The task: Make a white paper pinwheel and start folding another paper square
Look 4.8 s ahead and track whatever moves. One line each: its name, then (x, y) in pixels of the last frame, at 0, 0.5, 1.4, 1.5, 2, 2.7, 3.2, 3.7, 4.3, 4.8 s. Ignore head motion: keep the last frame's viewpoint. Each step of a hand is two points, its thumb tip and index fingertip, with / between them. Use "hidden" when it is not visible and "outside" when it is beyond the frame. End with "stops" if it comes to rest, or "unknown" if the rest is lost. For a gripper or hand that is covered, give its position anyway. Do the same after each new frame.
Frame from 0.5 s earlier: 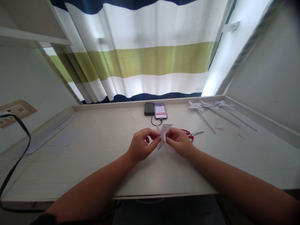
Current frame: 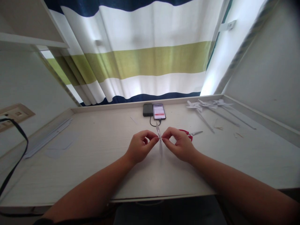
white paper pinwheel head: (160, 139) (160, 139) (159, 143) (159, 142) (158, 138) (167, 129) (166, 131) (170, 128) (168, 131) (166, 132)
left hand: (158, 139)/(157, 139) (159, 139)/(158, 140) (158, 143)/(157, 143) (158, 142)/(158, 142) (155, 141)/(156, 139) (155, 142)/(155, 137) (150, 134)/(147, 128) (167, 133)/(168, 130) (164, 138)/(165, 134) (163, 135)/(163, 133)
right hand: (164, 140)/(163, 140) (164, 141)/(163, 140) (163, 142)/(163, 143) (164, 142)/(163, 143) (160, 141)/(161, 142) (166, 132)/(166, 130) (166, 133)/(167, 133) (169, 131)/(169, 132) (168, 134)/(167, 135) (166, 135)/(167, 134)

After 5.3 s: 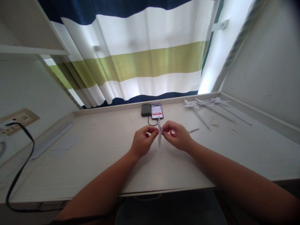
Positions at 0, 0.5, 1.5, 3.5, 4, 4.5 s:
white paper pinwheel head: (160, 131) (158, 131) (160, 129) (156, 130) (160, 135) (154, 127)
left hand: (158, 131)/(159, 131) (158, 132)/(159, 132) (158, 132)/(159, 131) (154, 132)/(153, 133) (157, 137)/(156, 136) (150, 130)/(151, 128)

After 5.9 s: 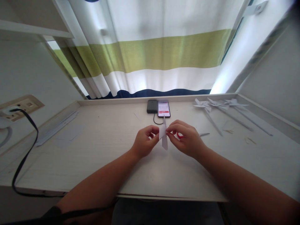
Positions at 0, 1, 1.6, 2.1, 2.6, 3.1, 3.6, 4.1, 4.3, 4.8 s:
left hand: (164, 135)/(163, 133) (160, 131)/(161, 134) (163, 134)/(163, 133) (162, 135)/(162, 133) (162, 133)/(161, 132) (159, 132)/(160, 130) (160, 136)/(161, 132) (160, 134)/(161, 130) (161, 134)/(161, 131) (159, 127)/(159, 125)

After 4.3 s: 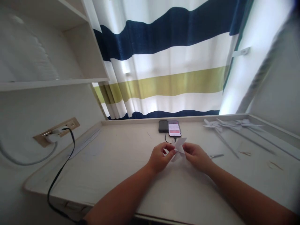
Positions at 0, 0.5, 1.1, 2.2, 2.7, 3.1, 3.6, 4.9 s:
left hand: (175, 151)/(175, 149) (172, 145)/(172, 143) (178, 152)/(179, 148) (181, 154)/(178, 146) (180, 152)/(179, 148) (179, 152)/(178, 149) (179, 151)/(179, 149) (175, 149)/(175, 149)

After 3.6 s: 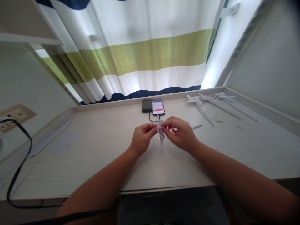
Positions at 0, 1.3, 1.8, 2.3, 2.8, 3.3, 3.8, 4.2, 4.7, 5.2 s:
white paper pinwheel head: (160, 130) (158, 128) (149, 121) (140, 116) (153, 125) (155, 128) stops
rolled white paper stick: hidden hidden hidden hidden hidden hidden hidden hidden (59, 129) (76, 115)

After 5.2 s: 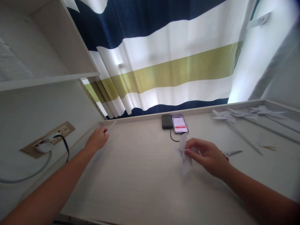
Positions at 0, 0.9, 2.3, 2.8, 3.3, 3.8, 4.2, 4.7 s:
white paper pinwheel head: (184, 153) (244, 132) (230, 139) (227, 140) (228, 142) (229, 144) stops
rolled white paper stick: (105, 131) (205, 135) (198, 143) (193, 144) (201, 139) (209, 141) (207, 165) (213, 163)
left hand: (108, 136)/(109, 132) (208, 137)/(215, 128) (215, 147)/(212, 140) (213, 142)/(212, 138) (209, 140)/(211, 137) (218, 144)/(213, 141) (220, 145)/(218, 142) (221, 148)/(216, 144)
right hand: (186, 152)/(187, 152) (241, 132)/(239, 133) (226, 139)/(230, 137) (225, 139)/(227, 137) (228, 140)/(229, 139) (227, 142)/(229, 140) (226, 143)/(229, 142) (225, 144)/(229, 143)

